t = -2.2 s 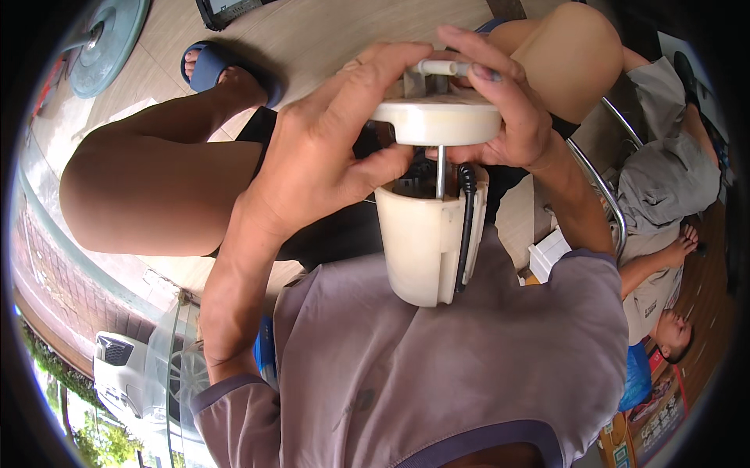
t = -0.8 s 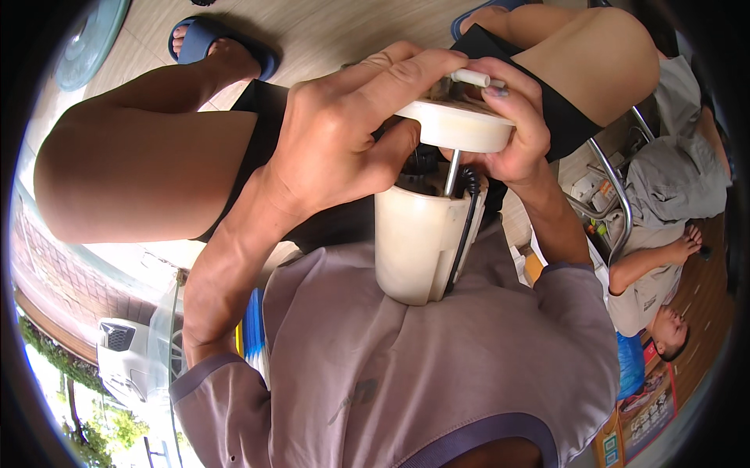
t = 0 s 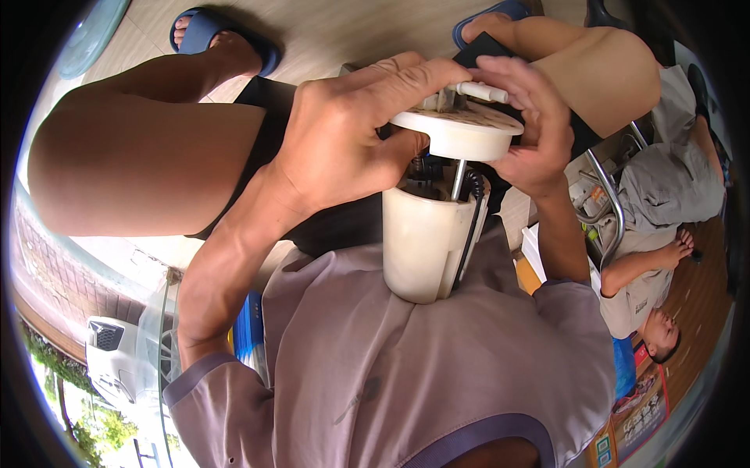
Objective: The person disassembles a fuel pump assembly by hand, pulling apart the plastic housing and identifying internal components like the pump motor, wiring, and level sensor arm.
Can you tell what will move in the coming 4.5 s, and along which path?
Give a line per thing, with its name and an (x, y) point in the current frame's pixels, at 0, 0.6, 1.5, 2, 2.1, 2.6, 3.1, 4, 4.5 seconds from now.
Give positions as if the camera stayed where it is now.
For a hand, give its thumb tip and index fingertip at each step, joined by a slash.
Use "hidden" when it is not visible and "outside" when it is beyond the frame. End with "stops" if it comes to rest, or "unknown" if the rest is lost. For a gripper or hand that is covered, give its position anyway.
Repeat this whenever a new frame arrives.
left hand: (395, 124)/(450, 71) (409, 128)/(471, 74) (400, 126)/(471, 73) (411, 133)/(482, 81) (411, 134)/(484, 83) (412, 138)/(485, 89) (417, 137)/(490, 88) (420, 135)/(484, 84) (430, 132)/(490, 81)
right hand: (452, 143)/(491, 65) (513, 170)/(555, 97) (453, 176)/(516, 92) (455, 164)/(507, 96) (456, 164)/(510, 98) (455, 174)/(507, 102) (460, 164)/(502, 103) (454, 166)/(492, 103) (459, 155)/(490, 102)

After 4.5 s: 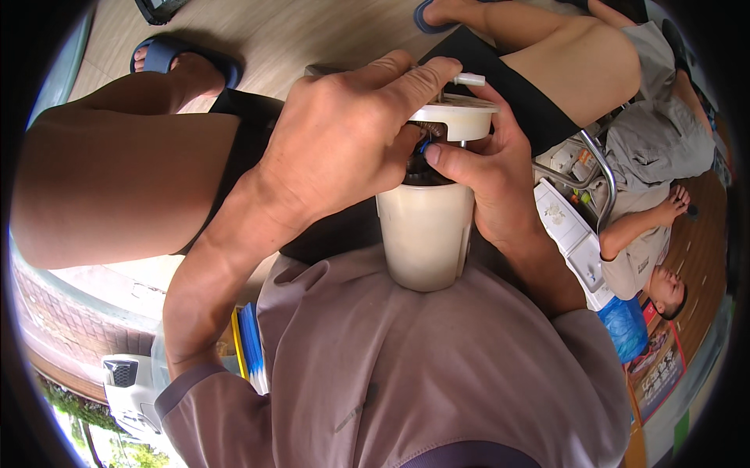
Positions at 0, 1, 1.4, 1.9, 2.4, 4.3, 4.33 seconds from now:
right hand: (433, 149)/(459, 86) (443, 153)/(464, 89) (439, 153)/(457, 87) (443, 161)/(458, 91) stops

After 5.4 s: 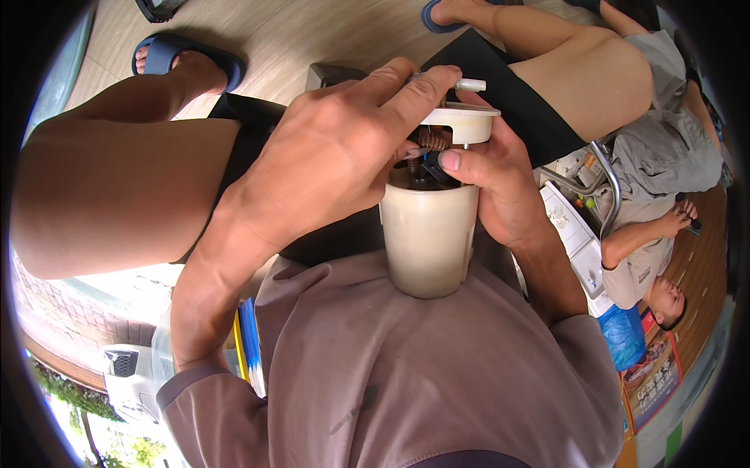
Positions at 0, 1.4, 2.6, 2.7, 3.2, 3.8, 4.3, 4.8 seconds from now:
left hand: (397, 147)/(462, 73) (387, 172)/(464, 89) (386, 176)/(453, 79) (390, 172)/(453, 78) (379, 151)/(443, 87) (425, 139)/(436, 75) (414, 144)/(440, 79) (415, 137)/(433, 77)
right hand: (449, 153)/(447, 95) (444, 178)/(435, 106) (421, 149)/(457, 87) (420, 146)/(460, 86) (431, 161)/(455, 86) (446, 175)/(448, 87) (442, 177)/(450, 91) (437, 173)/(450, 90)

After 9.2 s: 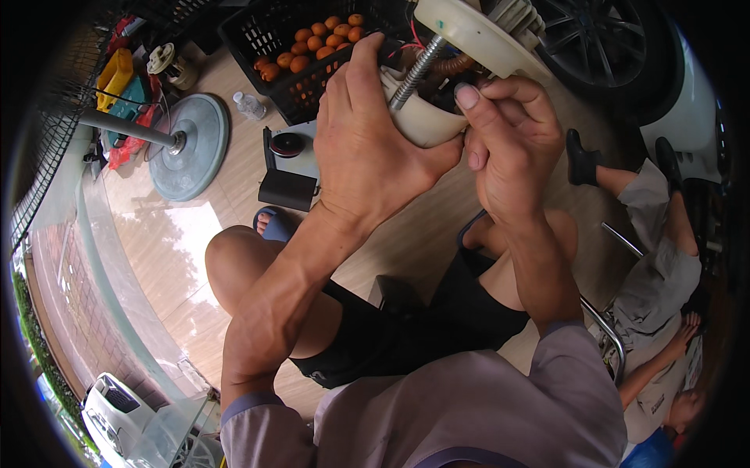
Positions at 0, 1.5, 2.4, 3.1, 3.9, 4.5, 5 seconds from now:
white plastic fuel pump assembly: (436, 80) (430, 78) (433, 85) (422, 86) (430, 96) (420, 78) (453, 79)
left hand: (453, 133)/(373, 40) (458, 146)/(394, 58) (460, 152)/(398, 71) (464, 139)/(396, 58) (457, 154)/(376, 63) (464, 139)/(357, 42) (481, 141)/(391, 35)
right hand: (463, 94)/(479, 88) (475, 109)/(477, 56) (456, 110)/(466, 76) (475, 110)/(493, 75) (457, 121)/(477, 50) (452, 120)/(494, 49) (446, 123)/(511, 58)

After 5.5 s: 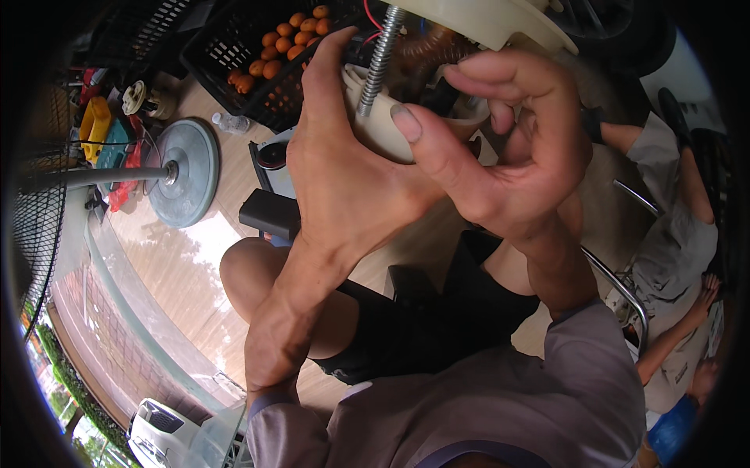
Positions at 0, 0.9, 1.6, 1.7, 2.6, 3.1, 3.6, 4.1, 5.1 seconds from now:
white plastic fuel pump assembly: (416, 76) (398, 107) (381, 108) (375, 108) (396, 107) (415, 104) (455, 88) (379, 121) (314, 159)
left hand: (452, 135)/(338, 39) (427, 167)/(362, 70) (406, 187)/(350, 76) (405, 180)/(344, 78) (448, 159)/(342, 76) (493, 137)/(387, 52) (504, 129)/(407, 54) (376, 199)/(367, 90) (321, 229)/(313, 130)
right hand: (415, 135)/(470, 66) (440, 141)/(495, 28) (395, 169)/(414, 46) (394, 170)/(410, 45) (410, 128)/(404, 58) (465, 98)/(454, 44) (473, 97)/(468, 44) (528, 142)/(549, 45) (361, 282)/(354, 104)

